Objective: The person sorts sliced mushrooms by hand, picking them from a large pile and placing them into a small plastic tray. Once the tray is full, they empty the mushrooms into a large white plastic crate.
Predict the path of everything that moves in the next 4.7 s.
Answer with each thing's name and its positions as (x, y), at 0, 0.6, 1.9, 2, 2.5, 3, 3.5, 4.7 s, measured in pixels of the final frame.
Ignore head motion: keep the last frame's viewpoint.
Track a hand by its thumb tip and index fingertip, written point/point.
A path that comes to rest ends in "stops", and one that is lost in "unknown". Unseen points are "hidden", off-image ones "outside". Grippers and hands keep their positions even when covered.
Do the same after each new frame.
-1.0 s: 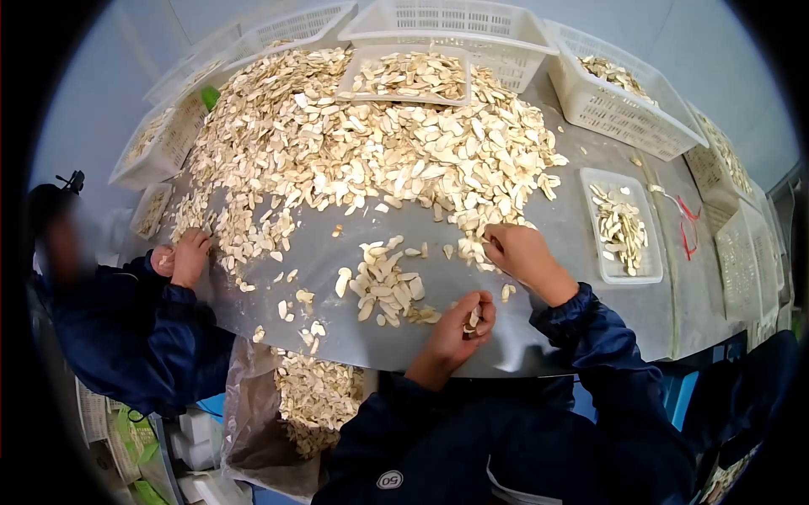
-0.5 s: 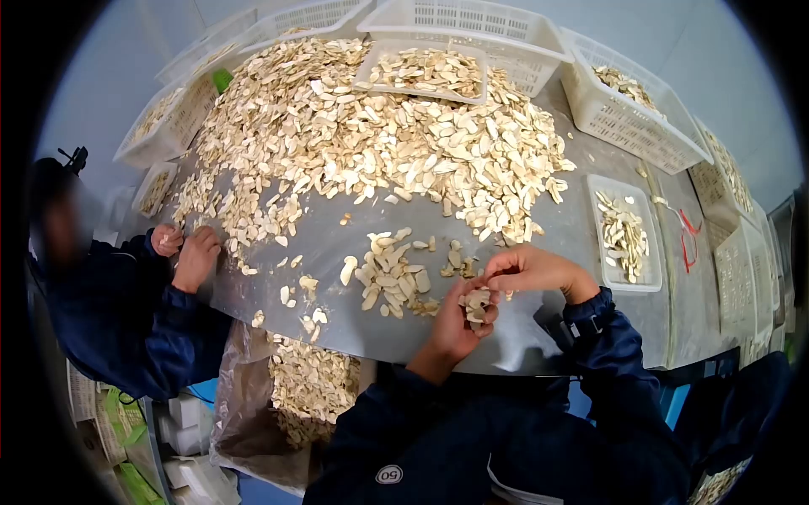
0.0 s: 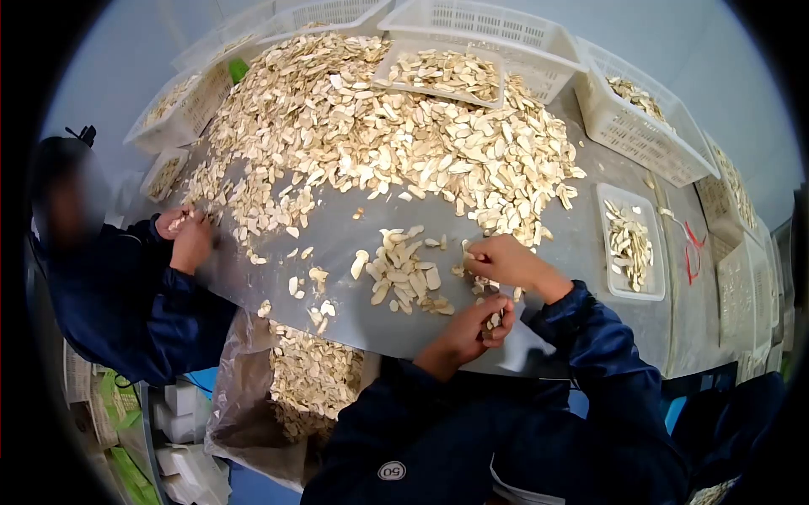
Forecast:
left hand: (500, 298)/(507, 311) (492, 291)/(508, 303) (497, 295)/(509, 304) (498, 295)/(508, 303) (487, 286)/(504, 298) (493, 291)/(509, 301) (497, 295)/(508, 302) (481, 282)/(502, 289)
right hand: (469, 265)/(483, 266) (490, 215)/(492, 209) (457, 256)/(445, 246) (456, 258)/(444, 249) (471, 248)/(465, 246) (487, 252)/(489, 239) (494, 244)/(497, 237) (500, 266)/(504, 270)

